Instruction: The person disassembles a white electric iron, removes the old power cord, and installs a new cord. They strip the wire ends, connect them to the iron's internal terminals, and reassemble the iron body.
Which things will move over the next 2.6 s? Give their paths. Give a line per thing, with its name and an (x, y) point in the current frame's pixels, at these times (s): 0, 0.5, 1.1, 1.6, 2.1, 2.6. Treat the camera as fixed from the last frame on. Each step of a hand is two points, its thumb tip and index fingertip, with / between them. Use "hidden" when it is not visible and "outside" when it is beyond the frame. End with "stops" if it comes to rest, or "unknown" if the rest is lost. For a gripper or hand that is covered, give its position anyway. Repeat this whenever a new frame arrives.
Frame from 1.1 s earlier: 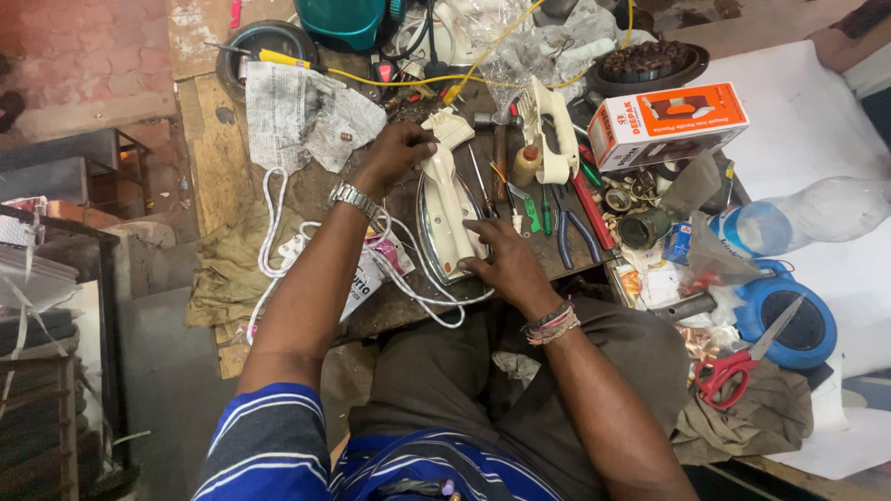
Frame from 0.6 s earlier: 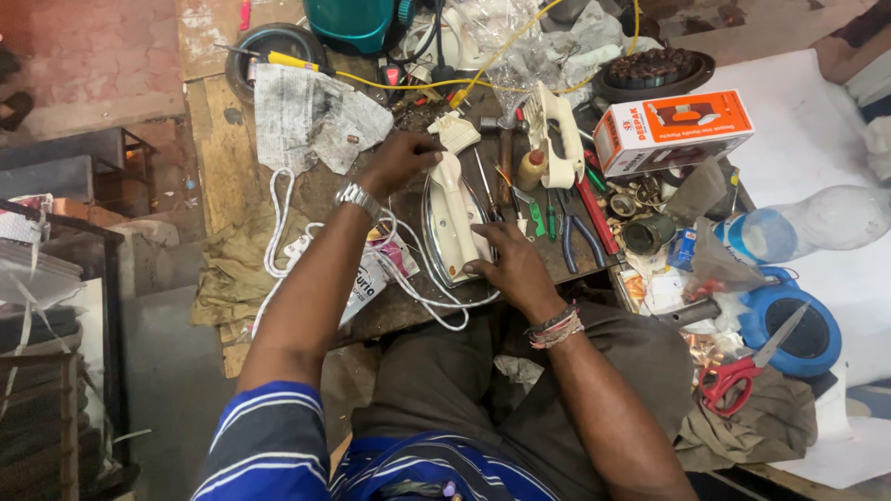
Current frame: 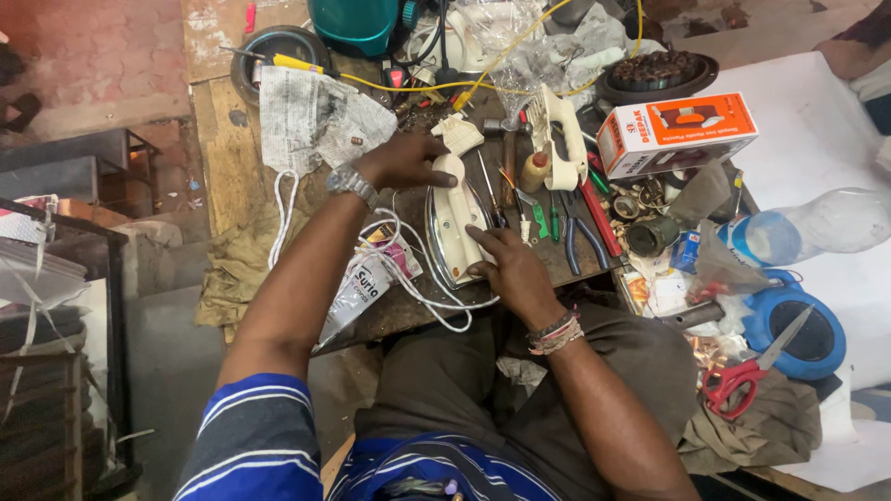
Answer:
left hand: (454, 181)/(445, 162) (456, 165)/(439, 150) (455, 171)/(452, 151) (455, 169)/(448, 152) (448, 167)/(446, 165) (458, 210)/(450, 200)
right hand: (474, 268)/(471, 229) (479, 265)/(474, 224) (479, 264)/(474, 223) (480, 263)/(474, 224) (479, 262)/(479, 226) (486, 257)/(490, 231)

